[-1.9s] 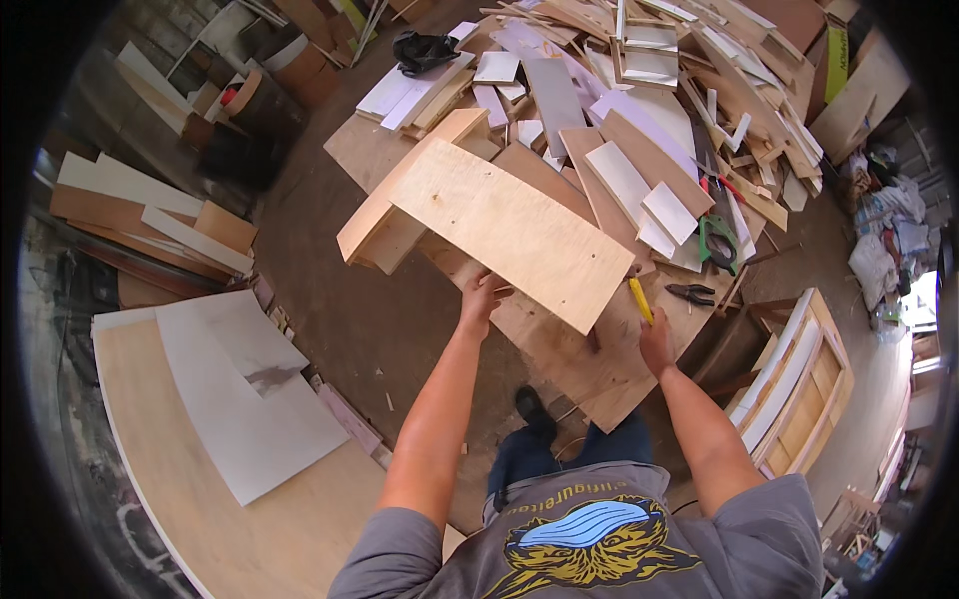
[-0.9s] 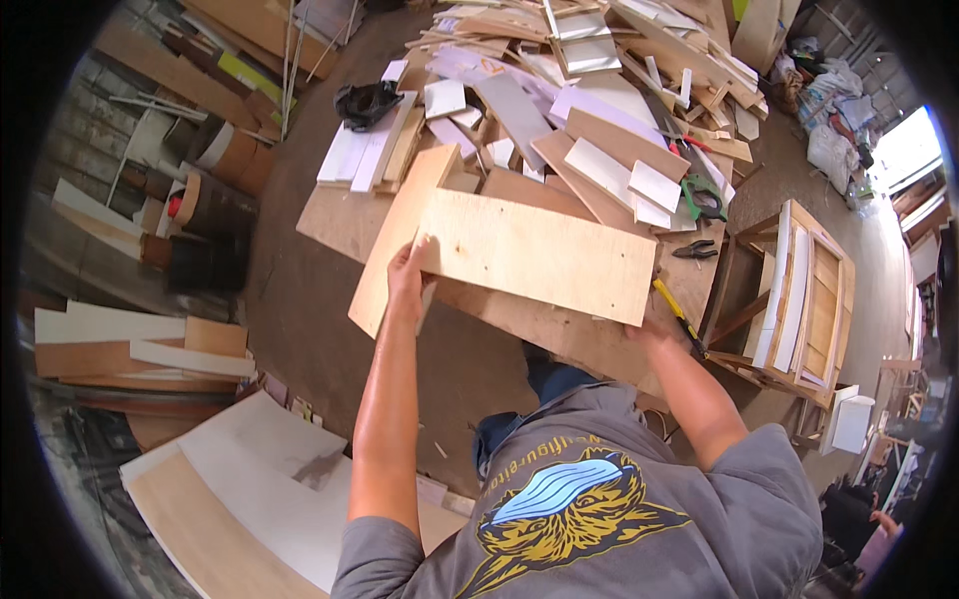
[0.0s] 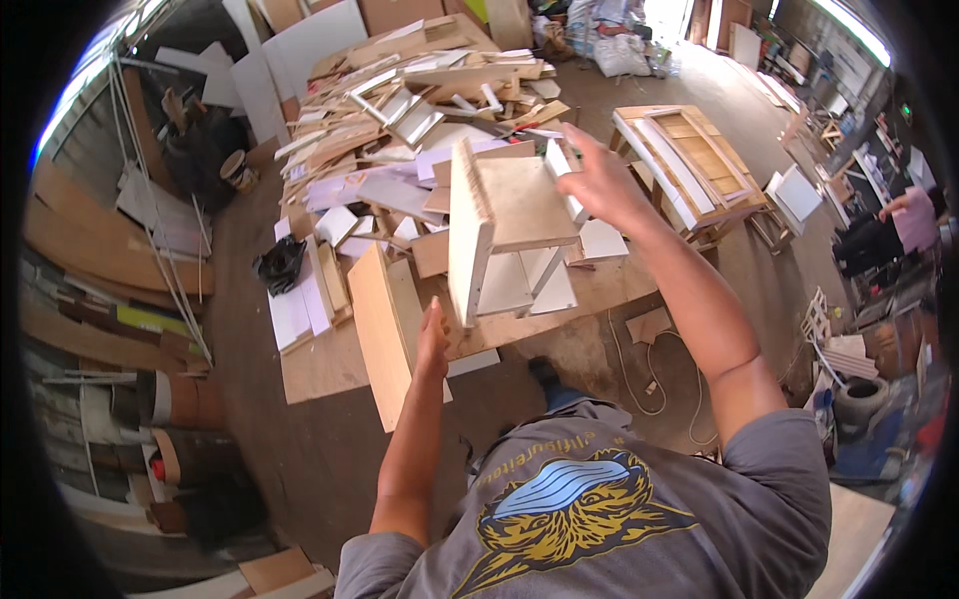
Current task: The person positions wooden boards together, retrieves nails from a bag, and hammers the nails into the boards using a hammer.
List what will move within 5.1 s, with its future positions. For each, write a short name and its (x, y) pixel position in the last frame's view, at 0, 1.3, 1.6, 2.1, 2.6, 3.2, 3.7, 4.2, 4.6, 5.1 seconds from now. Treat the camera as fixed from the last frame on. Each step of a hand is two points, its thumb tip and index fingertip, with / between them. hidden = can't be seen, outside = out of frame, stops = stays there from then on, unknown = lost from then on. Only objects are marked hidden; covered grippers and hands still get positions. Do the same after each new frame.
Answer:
wooden assembly with white dividers: (509, 228) (510, 230) (513, 238) (492, 270) (524, 307) (499, 289) (505, 286) (508, 279) (504, 291) (509, 293)
thin reddish plywood board: (439, 198) (439, 198) (439, 198) (439, 198) (439, 198) (439, 198) (439, 198) (439, 198) (439, 198) (483, 210)
left hand: (432, 301)/(441, 308) (528, 247)/(497, 221) (499, 250)/(470, 237) (423, 282)/(415, 274) (457, 342)/(452, 335) (437, 323)/(437, 317) (464, 318)/(441, 297) (485, 288)/(454, 274) (463, 281)/(438, 277) (466, 282)/(441, 286)
right hand: (565, 180)/(570, 125) (493, 217)/(487, 164) (607, 184)/(611, 179) (564, 265)/(568, 258) (600, 288)/(607, 278) (564, 261)/(571, 252) (577, 271)/(577, 274) (581, 263)/(577, 272) (559, 230)/(559, 239) (530, 246)/(523, 221)

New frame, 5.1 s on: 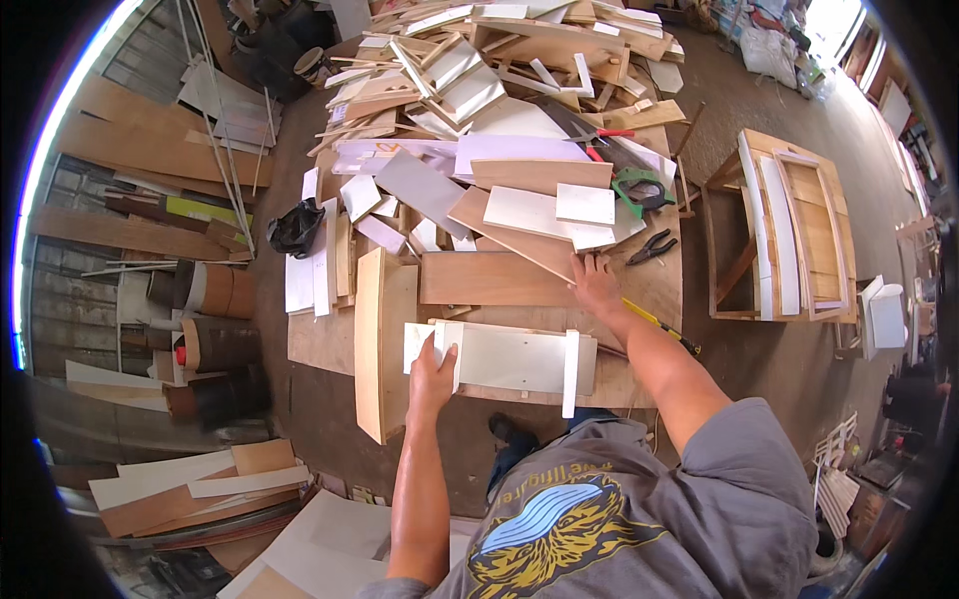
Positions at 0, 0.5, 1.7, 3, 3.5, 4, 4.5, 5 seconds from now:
thin reddish plywood board: (517, 243) (543, 256) (506, 338) (500, 349) (502, 346) (496, 351) (499, 350) (487, 376)
left hand: (454, 346)/(433, 332) (458, 337)/(439, 321) (417, 337)/(417, 323) (396, 331)/(404, 316) (397, 330)/(405, 317) (398, 334)/(406, 322) (398, 337)/(402, 322) (472, 400)/(448, 322)
right hand: (571, 285)/(574, 254) (608, 268)/(613, 258) (622, 305)/(634, 293) (627, 351)/(626, 333) (623, 353)/(628, 330) (624, 356)/(627, 335) (624, 355)/(628, 335) (572, 386)/(605, 330)

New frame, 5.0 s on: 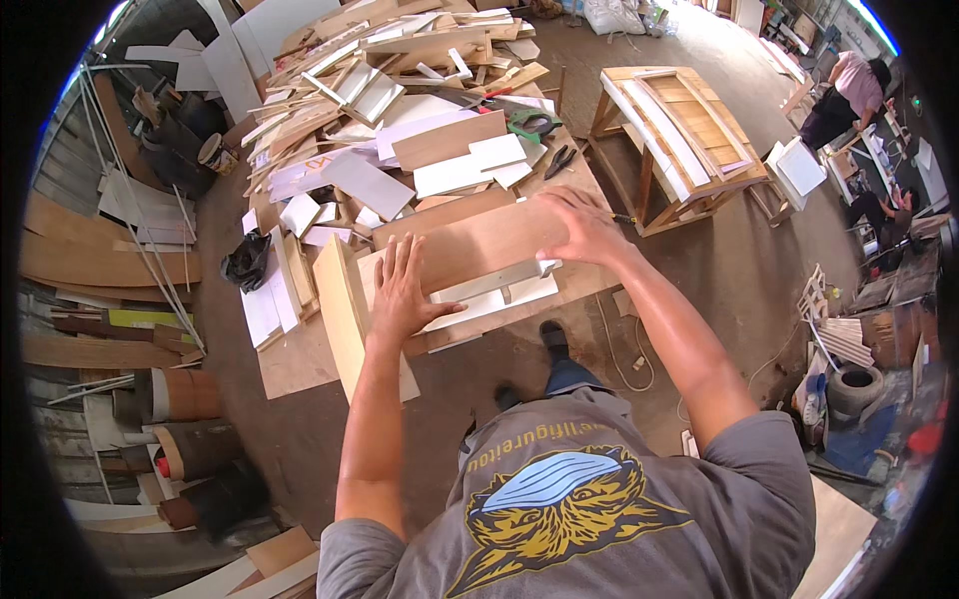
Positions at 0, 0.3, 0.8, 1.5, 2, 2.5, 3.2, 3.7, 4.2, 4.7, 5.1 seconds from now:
green-handled handsaw: (503, 112) (503, 112) (503, 112) (503, 112) (503, 112) (505, 108) (497, 102) (576, 85) (665, 186) (622, 220) (578, 216)
left hand: (462, 306)/(417, 238) (458, 311)/(428, 238) (465, 303)/(422, 234) (557, 286)/(536, 215) (553, 284)/(535, 222) (554, 288)/(539, 228) unknown
right hand: (543, 249)/(546, 192) (556, 269)/(529, 202) (570, 221)/(566, 180) (561, 260)/(562, 245) (560, 238)/(559, 225) (529, 152)/(525, 137) (532, 133)/(524, 119) (583, 95)/(579, 96) (633, 165)/(641, 181) (586, 185)/(594, 209) (543, 169)/(555, 191)

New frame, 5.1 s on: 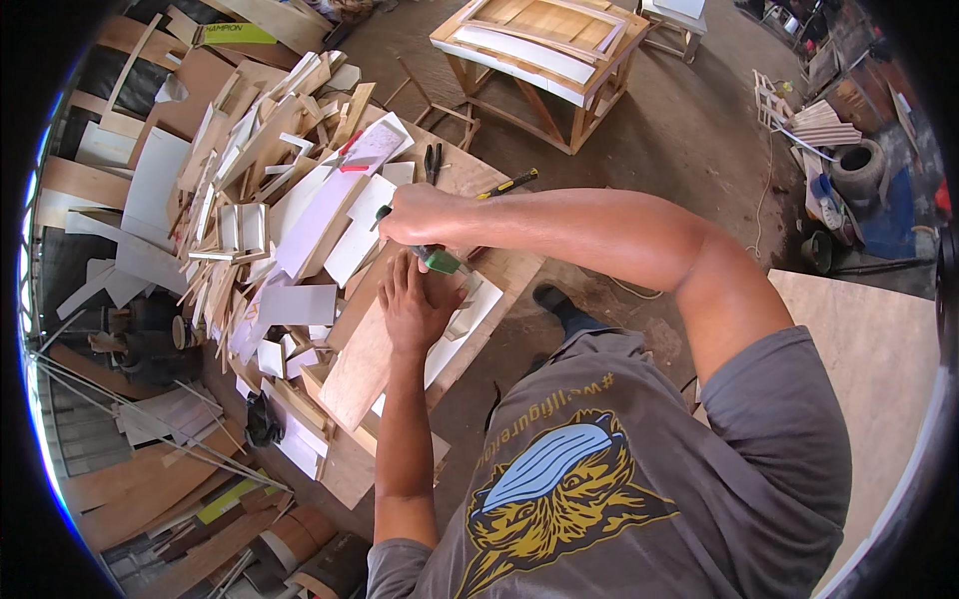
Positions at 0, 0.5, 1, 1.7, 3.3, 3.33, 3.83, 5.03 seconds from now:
yellow-handled hammer: (498, 189) (498, 189) (498, 189) (498, 189) (474, 200) (470, 195) stops
green-handled handsaw: (437, 259) (433, 256) (433, 255) (422, 179) (370, 252) stops
left hand: (461, 294)/(416, 252) (467, 302)/(416, 251) (461, 296)/(416, 250) (474, 300)/(417, 249) (478, 319)/(428, 270) (478, 319)/(427, 270) (479, 317)/(427, 268) (439, 296)/(432, 288)
right hand: (383, 233)/(410, 239) (372, 234)/(394, 236) (370, 228)/(394, 234) (386, 164)/(397, 158) (481, 214)/(479, 203) (479, 212)/(476, 201) (477, 240)/(477, 234) (442, 281)/(443, 277)

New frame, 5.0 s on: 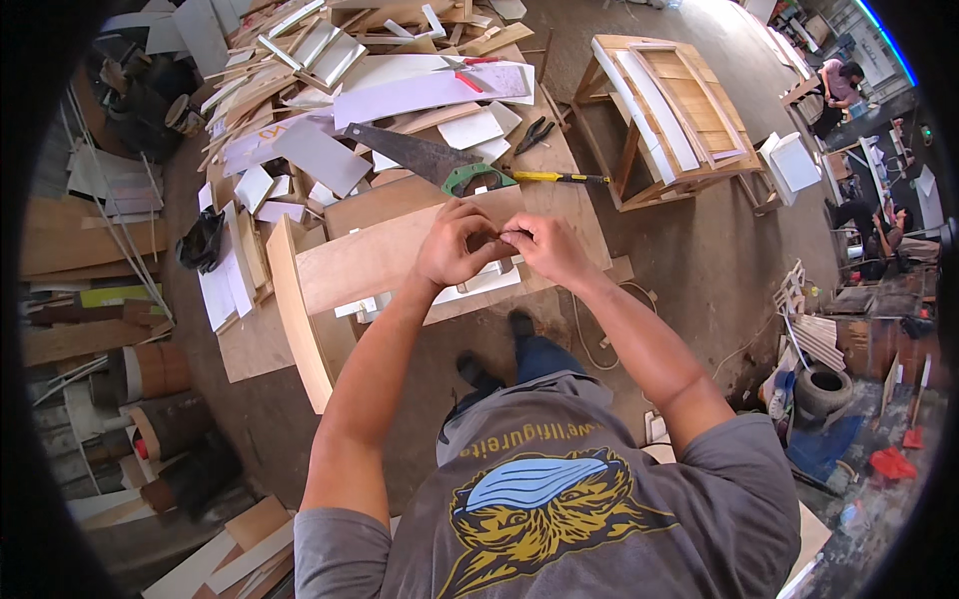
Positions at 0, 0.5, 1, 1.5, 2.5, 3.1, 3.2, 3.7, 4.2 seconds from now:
yellow-handled hammer: (551, 177) (551, 177) (554, 177) (563, 197) (562, 267) (565, 260) (565, 262) (556, 271) (553, 273)
right hand: (505, 237)/(505, 234) (498, 245)/(501, 244) (532, 184)/(540, 174) (570, 205)/(578, 197) (576, 299)/(584, 284) (570, 306)/(584, 303) (569, 306)/(583, 301) (567, 310)/(567, 270) (566, 312)/(565, 266)

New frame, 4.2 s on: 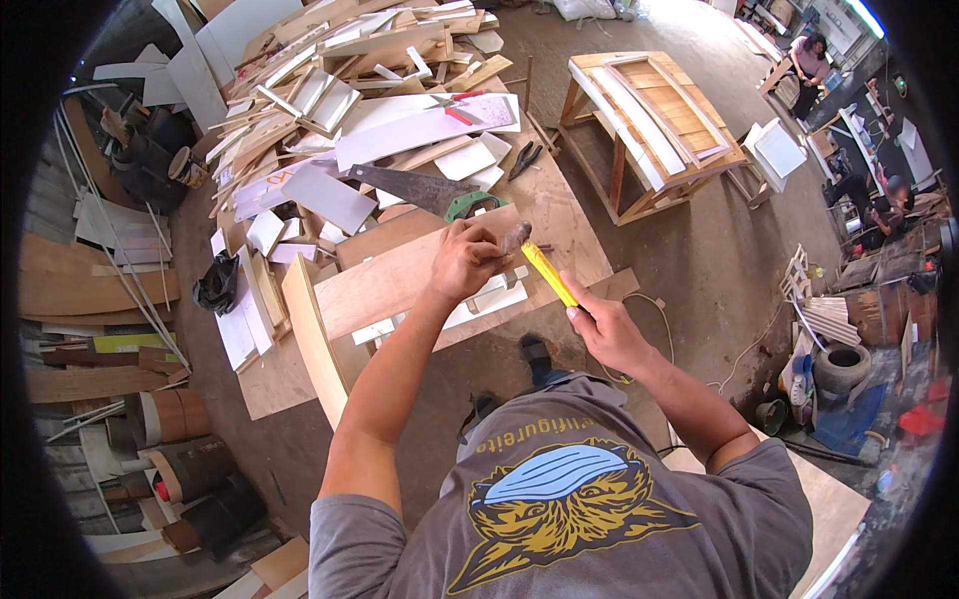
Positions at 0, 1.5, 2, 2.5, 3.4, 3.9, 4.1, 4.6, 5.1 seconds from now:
yellow-handled hammer: (554, 280) (569, 271) (579, 273) (575, 285) (555, 282) (558, 279) (559, 276) stops
left hand: (505, 265)/(503, 255) (502, 262)/(499, 234) (491, 288)/(487, 229) stops
right hand: (571, 313)/(564, 270) (580, 305)/(578, 263) (591, 309)/(589, 269) (585, 317)/(582, 277) (569, 311)/(565, 269) stops

